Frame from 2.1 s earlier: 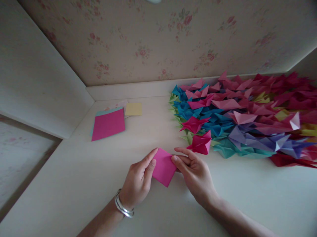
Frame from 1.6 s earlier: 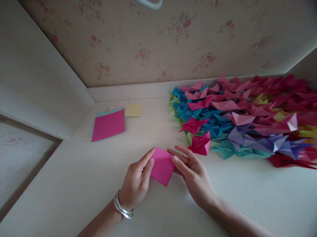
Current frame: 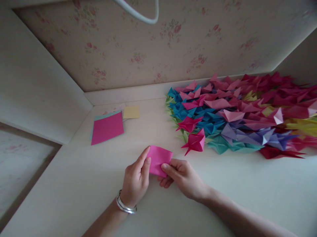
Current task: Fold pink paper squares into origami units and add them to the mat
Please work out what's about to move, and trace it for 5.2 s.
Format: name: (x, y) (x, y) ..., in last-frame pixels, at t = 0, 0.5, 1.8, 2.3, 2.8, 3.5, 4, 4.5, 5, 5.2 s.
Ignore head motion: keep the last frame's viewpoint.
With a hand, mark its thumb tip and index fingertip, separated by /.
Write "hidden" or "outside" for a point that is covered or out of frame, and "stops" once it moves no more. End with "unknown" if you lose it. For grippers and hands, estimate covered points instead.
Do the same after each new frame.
pink origami paper: (159, 161) (157, 158) (163, 163) (163, 163) (167, 154) (170, 162) (172, 164) (184, 160) (180, 164) (178, 166)
left hand: (148, 159)/(150, 147) (146, 158)/(146, 146) (155, 162)/(155, 148) (157, 164)/(154, 148) (154, 156)/(160, 154) (162, 166)/(165, 158) (168, 170)/(171, 153) (168, 167)/(171, 150) (167, 172)/(171, 152) (166, 175)/(171, 155)
right hand: (160, 163)/(161, 177) (157, 169)/(158, 178) (171, 150)/(172, 164) (169, 152)/(166, 161) (176, 147)/(175, 151) (182, 147)/(176, 147) (183, 150)/(176, 140) (194, 144)/(185, 137) (189, 147)/(179, 138) (186, 149)/(177, 139)

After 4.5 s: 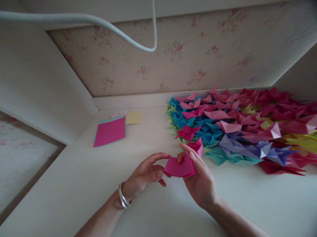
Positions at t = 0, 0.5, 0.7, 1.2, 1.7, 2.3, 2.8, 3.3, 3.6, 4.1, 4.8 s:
pink origami paper: (179, 167) (175, 171) (173, 173) (166, 167) (163, 168) (160, 155) (161, 153) (161, 156) (158, 156) (158, 149) (159, 150)
left hand: (164, 172)/(168, 156) (163, 177)/(168, 158) (161, 180)/(168, 162) (163, 163)/(165, 165) (154, 155)/(151, 157) (155, 158)/(156, 155) (155, 158)/(156, 154) (161, 164)/(162, 157) (156, 161)/(156, 157) (160, 164)/(162, 165) (157, 162)/(157, 158)
right hand: (190, 152)/(182, 144) (185, 155)/(177, 146) (182, 157)/(174, 146) (180, 159)/(172, 148) (169, 170)/(168, 155) (181, 159)/(179, 150) (168, 170)/(163, 164) (172, 173)/(162, 169) (165, 179)/(160, 175) (172, 161)/(169, 166) (170, 161)/(173, 167)

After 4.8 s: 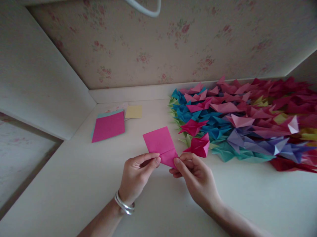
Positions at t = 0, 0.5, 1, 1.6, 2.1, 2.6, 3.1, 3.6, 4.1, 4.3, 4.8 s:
pink origami paper: (162, 147) (163, 147) (163, 146) (162, 146) (163, 145) (163, 145) (164, 146) (163, 147) (164, 152) (165, 154) (169, 159)
left hand: (160, 159)/(160, 155) (158, 157)/(160, 151) (157, 154)/(147, 137) (154, 155)/(150, 140) (159, 160)/(158, 148) (160, 161)/(158, 147) (161, 162)/(162, 156) (160, 161)/(161, 156) (163, 160)/(166, 164) (164, 162)/(165, 169) (165, 164)/(165, 173)
right hand: (175, 159)/(177, 164) (178, 158)/(181, 157) (177, 157)/(179, 154) (176, 159)/(178, 152) (176, 158)/(180, 151) (176, 155)/(175, 158) (177, 155)/(178, 162) (176, 155)/(181, 157) (176, 156)/(181, 156) (172, 160)/(177, 157) (166, 167)/(171, 152)

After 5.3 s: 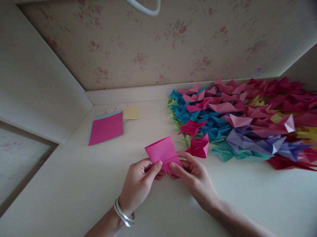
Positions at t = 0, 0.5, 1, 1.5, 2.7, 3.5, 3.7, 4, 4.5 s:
pink origami paper: (164, 154) (165, 160) (161, 154) (162, 154) (153, 153) (163, 160) (162, 158) (154, 149) (163, 156)
left hand: (164, 162)/(165, 172) (164, 163)/(166, 171) (160, 158)/(163, 168) (161, 160)/(163, 168) (156, 156)/(157, 165) (167, 166)/(170, 178) (165, 163)/(166, 175) (155, 154)/(155, 163) (153, 158)/(153, 146)
right hand: (170, 162)/(170, 158) (172, 158)/(170, 165) (176, 157)/(182, 161) (175, 156)/(179, 163) (170, 161)/(173, 154) (164, 169)/(168, 161) (166, 167)/(168, 161) (170, 161)/(168, 158) (177, 169)/(179, 149)

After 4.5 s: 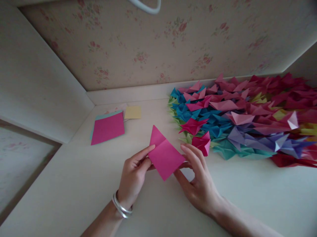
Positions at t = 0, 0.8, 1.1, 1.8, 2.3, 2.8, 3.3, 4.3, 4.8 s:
pink origami paper: (164, 155) (167, 151) (167, 152) (166, 148) (164, 148) (167, 148) (169, 149) stops
left hand: (154, 157)/(154, 145) (164, 164)/(165, 158) (164, 162)/(164, 157) (159, 160)/(159, 154) (155, 155)/(156, 151) (156, 161)/(161, 159) (158, 163)/(162, 159) (159, 158)/(158, 146) (162, 159)/(165, 158)
right hand: (178, 167)/(179, 147) (178, 156)/(175, 163) (177, 158)/(177, 166) (179, 164)/(178, 167) (177, 165)/(177, 168) (179, 162)/(177, 166) (181, 160)/(180, 167) (179, 158)/(180, 165) (179, 156)/(180, 162)

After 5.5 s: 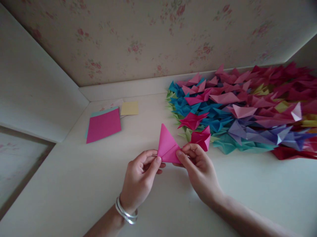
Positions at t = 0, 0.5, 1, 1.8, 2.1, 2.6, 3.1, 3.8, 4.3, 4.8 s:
pink origami paper: (168, 147) (167, 149) (166, 153) (167, 154) (166, 153) (163, 150) (159, 147) (156, 144) (167, 159) (169, 155)
left hand: (162, 157)/(163, 155) (162, 161)/(164, 153) (166, 162)/(167, 166) (167, 162)/(166, 167) (167, 163)/(164, 167) (161, 156)/(161, 160) (154, 149)/(156, 150) (150, 145)/(148, 145) (157, 153)/(157, 151) (163, 164)/(163, 158)
right hand: (179, 150)/(184, 154) (178, 152)/(182, 153) (175, 154)/(178, 150) (166, 164)/(169, 155) (165, 166)/(168, 156) (170, 161)/(169, 150) (173, 163)/(166, 145) (174, 162)/(168, 144) (177, 162)/(169, 150) (176, 161)/(171, 158)

